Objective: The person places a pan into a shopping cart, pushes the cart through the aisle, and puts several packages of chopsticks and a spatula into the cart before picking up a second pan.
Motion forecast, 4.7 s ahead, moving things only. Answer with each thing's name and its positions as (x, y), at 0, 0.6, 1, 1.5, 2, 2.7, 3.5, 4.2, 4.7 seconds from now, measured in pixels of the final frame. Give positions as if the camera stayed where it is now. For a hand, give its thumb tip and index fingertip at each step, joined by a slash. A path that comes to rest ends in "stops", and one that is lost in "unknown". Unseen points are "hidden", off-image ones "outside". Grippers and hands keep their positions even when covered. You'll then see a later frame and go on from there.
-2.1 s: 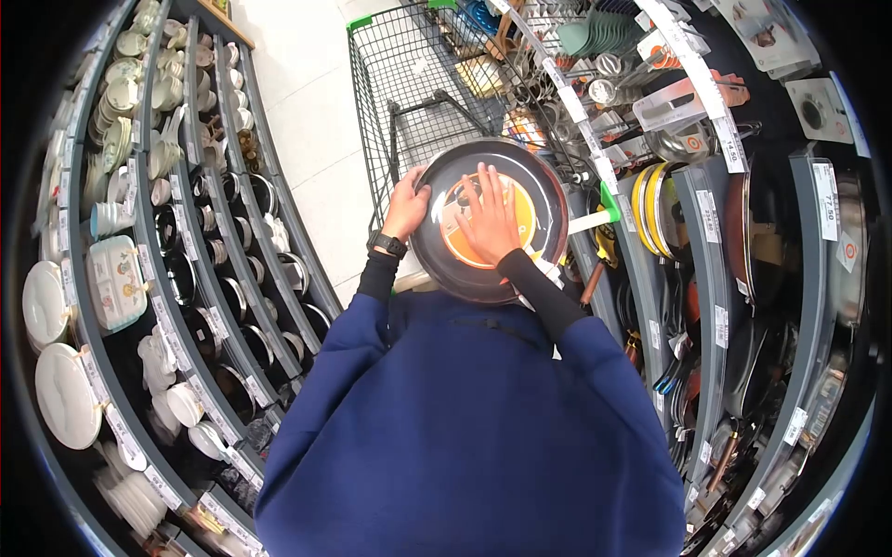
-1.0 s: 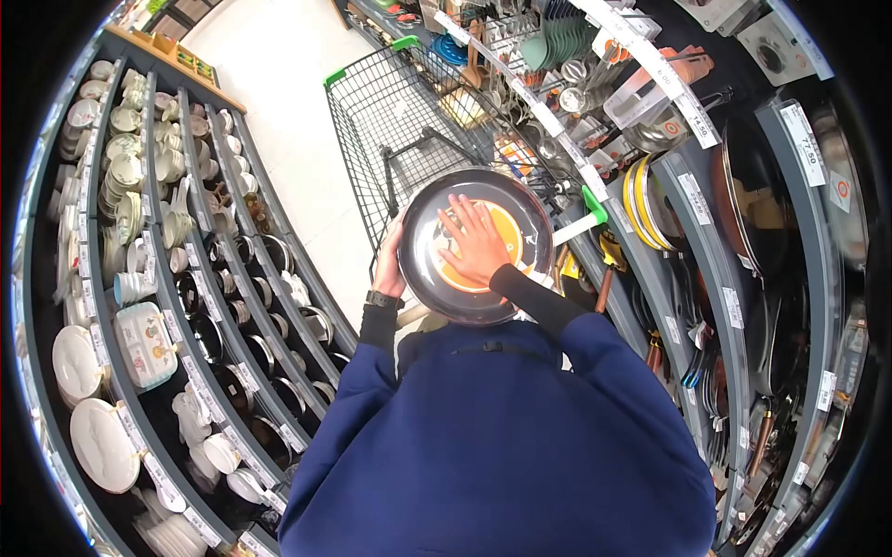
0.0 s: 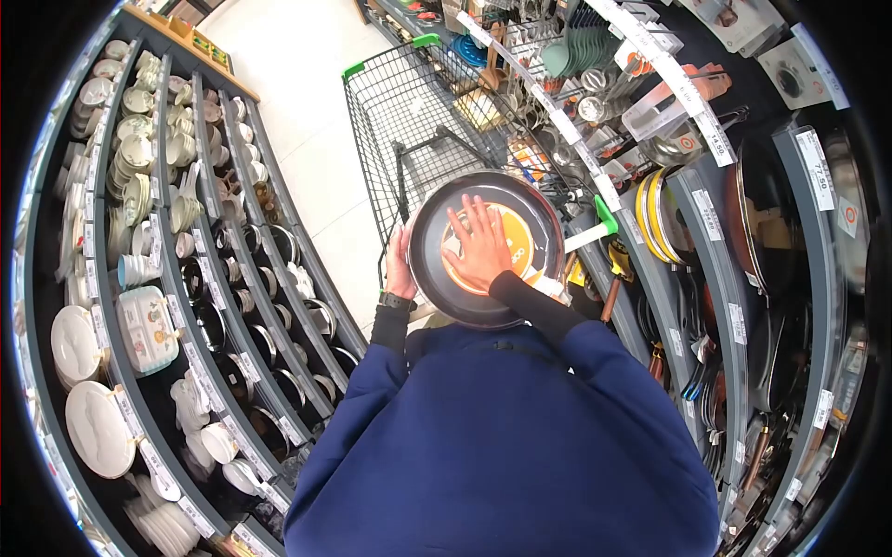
black frying pan with orange label: (486, 251) (483, 250) (482, 252) (477, 248) (479, 251) (479, 245) (477, 212) (430, 126) (406, 109)
wire shopping cart with green trim: (432, 142) (432, 142) (432, 142) (432, 142) (432, 142) (432, 142) (432, 142) (441, 164) (426, 159)
left hand: (397, 226)/(419, 212) (397, 223)/(419, 209) (418, 221)/(417, 207) (414, 219)/(416, 205) (415, 220)/(417, 205) (404, 230)/(402, 221) (399, 193)/(410, 195) (366, 171)/(363, 175) (363, 172)/(359, 172)

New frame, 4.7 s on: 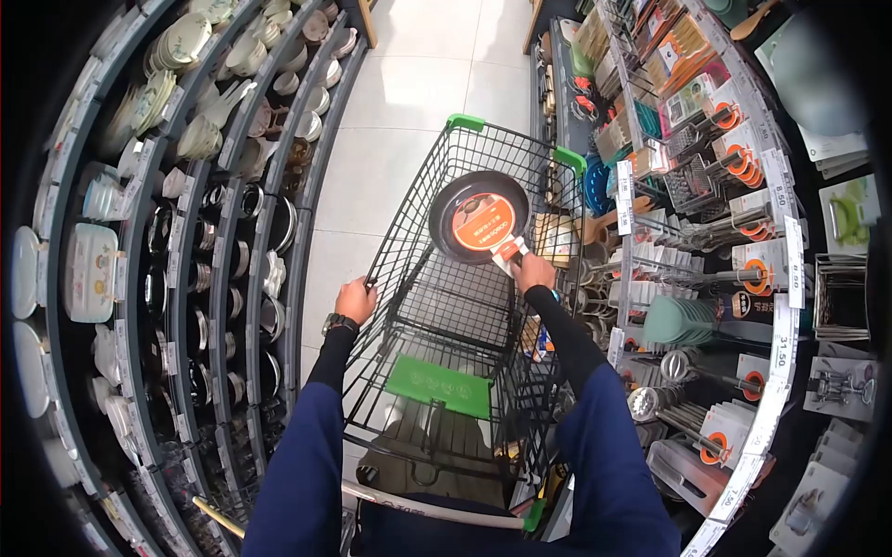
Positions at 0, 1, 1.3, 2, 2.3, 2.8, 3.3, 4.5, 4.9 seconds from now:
wire shopping cart with green trim: (453, 306) (470, 300) (470, 298) (470, 308) (476, 324) (471, 376) (463, 398) (523, 480) (515, 470)
left hand: (373, 287)/(370, 281) (378, 286)/(376, 280) (376, 284)/(375, 278) (377, 286)/(377, 282) (376, 282)/(375, 278) (370, 287)/(371, 287) (405, 435)/(397, 400) (480, 515)/(481, 502) (477, 515)/(470, 501)
right hand: (510, 264)/(525, 267) (515, 244)/(528, 241) (516, 249)/(526, 246) (495, 335)/(505, 320) (511, 476)/(513, 474) (507, 526)/(511, 523) (528, 520)/(529, 519) (572, 553)/(578, 551) (568, 554)/outside

